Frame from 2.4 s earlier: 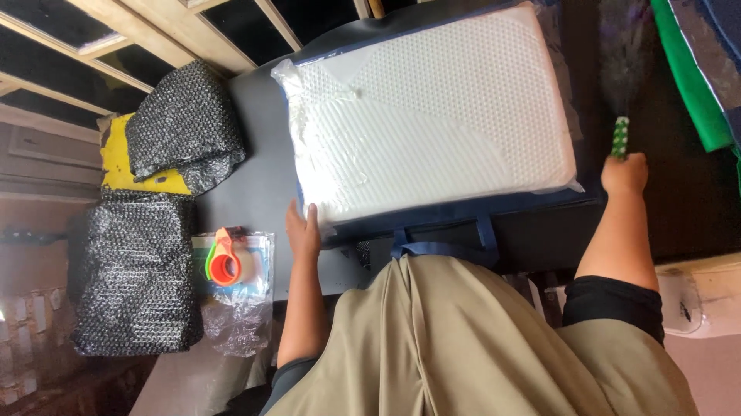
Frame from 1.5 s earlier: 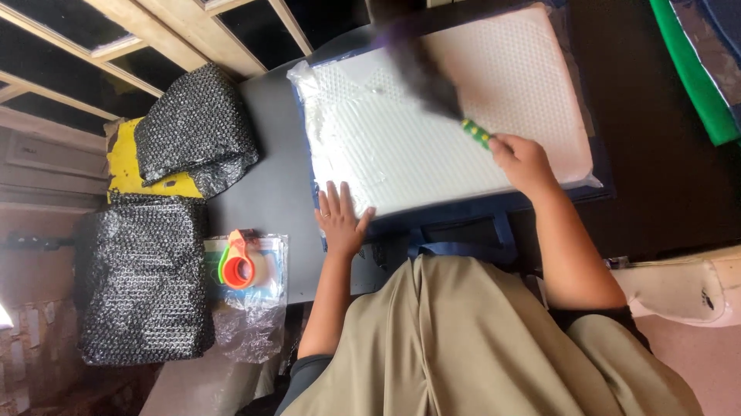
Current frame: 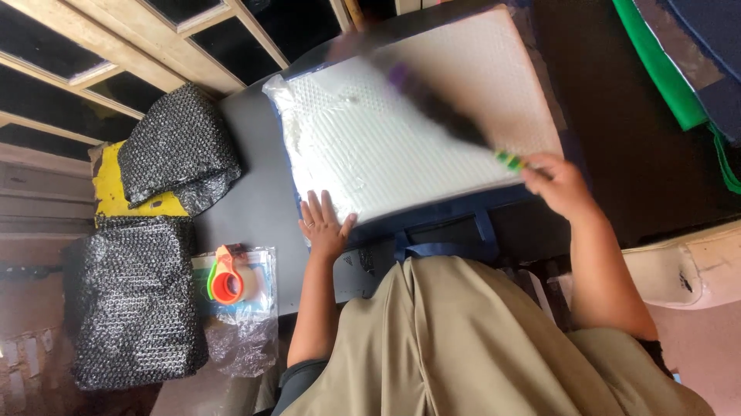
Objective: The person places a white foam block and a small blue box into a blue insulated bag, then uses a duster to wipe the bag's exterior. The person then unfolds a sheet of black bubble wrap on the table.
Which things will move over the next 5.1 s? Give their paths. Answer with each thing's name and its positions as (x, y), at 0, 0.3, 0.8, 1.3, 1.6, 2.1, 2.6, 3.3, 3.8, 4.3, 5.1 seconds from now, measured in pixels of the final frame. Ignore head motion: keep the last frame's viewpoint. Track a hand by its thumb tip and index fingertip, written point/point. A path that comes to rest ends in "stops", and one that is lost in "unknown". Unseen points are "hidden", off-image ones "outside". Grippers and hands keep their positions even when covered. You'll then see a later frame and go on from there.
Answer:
white foam pillow in plastic wrap: (419, 121) (419, 121) (419, 121) (419, 121) (419, 121) (419, 121) (420, 123) (444, 150) (427, 121) (438, 108) (526, 176)
feather duster with green handle: (442, 111) (491, 81) (526, 80) (572, 93) (501, 131) (512, 117) (706, 91) stops
blue zip bag with clear window: (440, 210) (440, 210) (440, 210) (440, 210) (440, 210) (440, 210) (440, 210) (440, 210) (440, 210) (440, 210) (368, 109)
left hand: (355, 213)/(323, 192) (354, 212)/(322, 192) (352, 213)/(320, 193) (349, 212)/(318, 192) (349, 211)/(318, 191) (350, 212)/(318, 192) (313, 215)/(298, 214) (298, 221)/(262, 192) (341, 219)/(326, 224) (383, 226)/(365, 228) (357, 239)/(353, 220)
right hand: (525, 170)/(527, 159) (537, 147)/(542, 139) (565, 150)/(568, 142) (606, 167)/(608, 159) (599, 182)/(595, 174) (596, 185)/(595, 177) (566, 170)/(600, 148) (595, 112)/(628, 70) (511, 177)/(529, 171) (524, 133)/(539, 141) (582, 211)/(582, 219)

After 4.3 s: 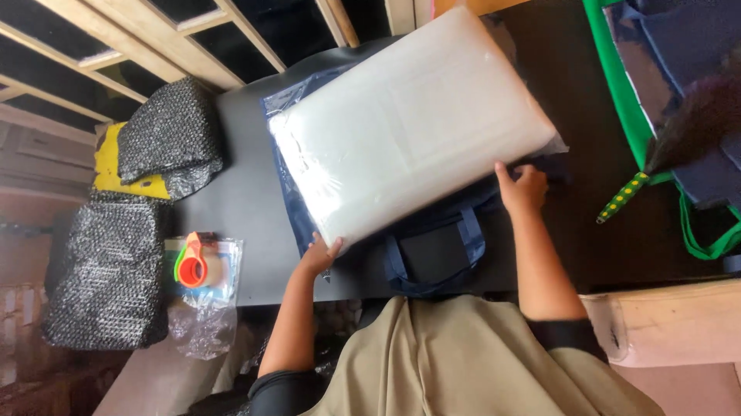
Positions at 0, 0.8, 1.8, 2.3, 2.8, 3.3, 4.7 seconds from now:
white foam pillow in plastic wrap: (411, 129) (487, 209) (541, 329) (482, 271) (479, 270) (467, 276) (423, 192)
blue zip bag with clear window: (423, 220) (351, 119) (402, 140) (393, 116) (391, 140) (388, 149) (399, 134)
left hand: (342, 236)/(330, 234) (321, 244)/(322, 225) (382, 178)/(393, 198) (372, 103)/(379, 122) (365, 258)/(362, 229) (330, 263)/(326, 257) (324, 225)/(318, 218)
right hand: (491, 165)/(508, 174) (527, 250)/(526, 258) (478, 291)/(481, 304) (415, 248)/(422, 248) (412, 227)/(434, 233) (395, 360)/(382, 316) (358, 249)/(370, 233)

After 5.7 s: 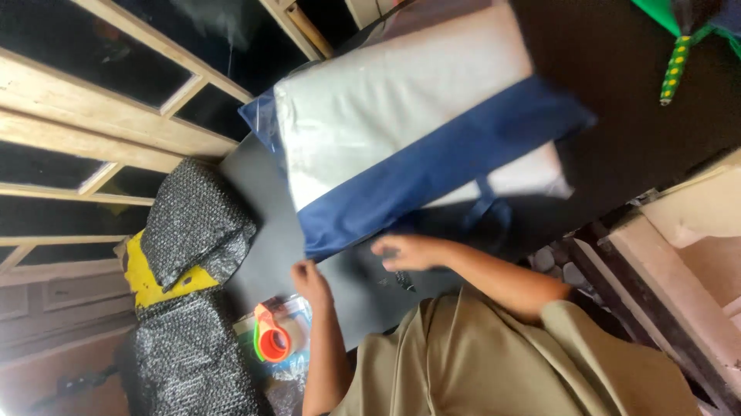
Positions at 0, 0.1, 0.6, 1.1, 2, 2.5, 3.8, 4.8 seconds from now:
white foam pillow in plastic wrap: (417, 121) (417, 121) (398, 131) (400, 90) (394, 109) stops
blue zip bag with clear window: (411, 127) (402, 128) (385, 139) (398, 116) (413, 129) stops
orange and green tape dispenser: (272, 336) (272, 336) (272, 336) (272, 336) (272, 336) (267, 276) stops
blue and white printed card: hidden hidden hidden hidden hidden hidden (300, 334) (285, 349)
clear plastic sleeve of cards: (282, 361) (282, 361) (282, 361) (282, 361) (282, 361) (282, 361) (309, 353) (285, 381)
left hand: (312, 263)/(305, 264) (309, 263)/(299, 265) (517, 216)/(499, 216) (540, 160)/(525, 149) (306, 348)/(282, 355) (301, 282)/(284, 279) (320, 366)/(315, 363) (283, 387)/(281, 382)
right hand: (386, 265)/(378, 250) (419, 275)/(406, 260) (553, 154)/(553, 141) (578, 139)/(573, 134) (486, 200)/(494, 189) (444, 275)/(441, 258) (419, 214)/(384, 184) (474, 262)/(458, 241)

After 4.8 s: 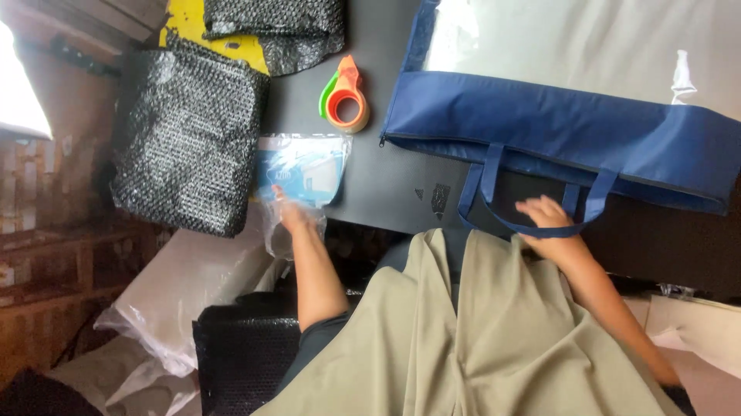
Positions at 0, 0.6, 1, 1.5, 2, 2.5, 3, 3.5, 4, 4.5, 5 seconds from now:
blue zip bag with clear window: (573, 81) (573, 81) (573, 81) (573, 81) (573, 81) (562, 45) (622, 38) (643, 40) (620, 46) (587, 48) (567, 52)
blue and white printed card: (301, 169) (304, 160) (309, 169) (246, 279) (340, 157) (659, 176) (590, 208) (513, 165) (577, 59) (591, 42) (631, 17)
left hand: (280, 196)/(277, 192) (291, 181)/(290, 183) (300, 183)/(296, 196) (215, 296)/(212, 280) (336, 170)/(345, 191) (488, 147)/(462, 139) (548, 100)/(542, 117) (516, 185)/(540, 148) (515, 198)/(548, 145) (460, 170)/(458, 171) (397, 124)/(385, 123)
right hand: (515, 226)/(517, 200) (374, 182)/(363, 157) (336, 194)/(328, 170) (342, 193)/(330, 162) (400, 190)/(393, 157) (676, 218)/(702, 215) (588, 218)/(592, 198) (549, 166)/(567, 143) (560, 138)/(573, 134) (552, 127)/(559, 123) (536, 114)/(538, 110)

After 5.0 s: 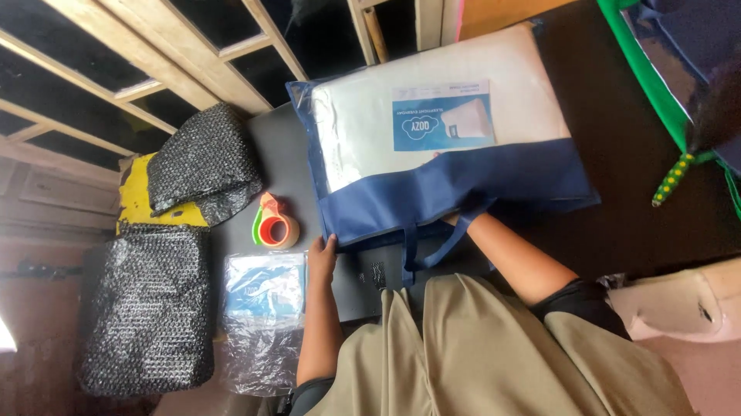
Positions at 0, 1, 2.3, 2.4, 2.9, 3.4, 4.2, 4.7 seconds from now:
feather duster with green handle: (709, 125) (709, 125) (734, 123) (733, 113) outside (433, 210) (410, 119) (402, 150)
blue zip bag with clear window: (440, 136) (446, 147) (434, 145) (434, 145) (439, 150) (440, 157) stops
blue and white printed card: (443, 117) (452, 137) stops
left hand: (331, 233)/(324, 235) (339, 248)/(344, 250) (323, 249)/(319, 246) (349, 246)/(342, 237) (408, 250)/(415, 262) (380, 253)/(377, 260) (405, 242)/(380, 205) (404, 243)/(379, 206)
right hand: (417, 196)/(422, 190) (348, 257)/(362, 257) (660, 184)/(663, 193) (647, 176)/(675, 179) (677, 149)/(677, 142) (513, 188)/(499, 171) (482, 162)/(479, 147) (470, 167)/(465, 154)

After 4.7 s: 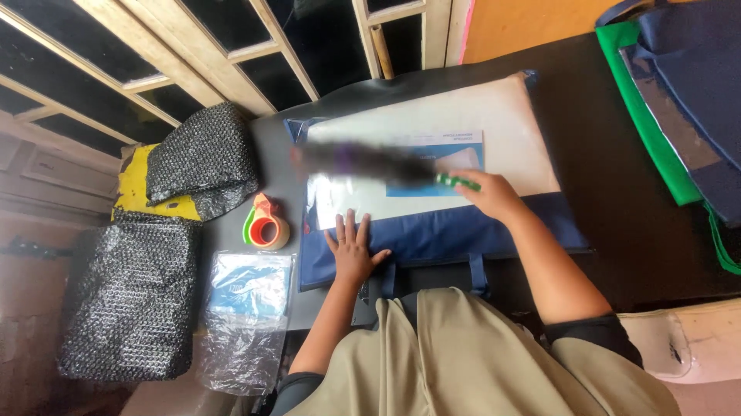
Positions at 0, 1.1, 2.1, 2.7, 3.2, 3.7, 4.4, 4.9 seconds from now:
feather duster with green handle: (388, 166) (435, 171) (473, 204) (528, 175) (523, 196) (632, 155) stops
blue zip bag with clear window: (434, 178) (434, 178) (434, 178) (434, 178) (434, 178) (431, 178) (467, 255) (428, 185)
left hand: (388, 255)/(367, 217) (388, 254)/(366, 217) (389, 252)/(363, 216) (386, 252)/(363, 217) (386, 255)/(360, 217) (331, 286)/(301, 260) (240, 261)/(250, 275) (345, 246)/(312, 226)
right hand: (456, 188)/(452, 175) (523, 206)/(515, 195) (568, 232)/(560, 221) (604, 218)/(596, 205) (588, 222)/(582, 211) (569, 259)/(589, 207) (688, 184)/(698, 177) (536, 223)/(558, 190)

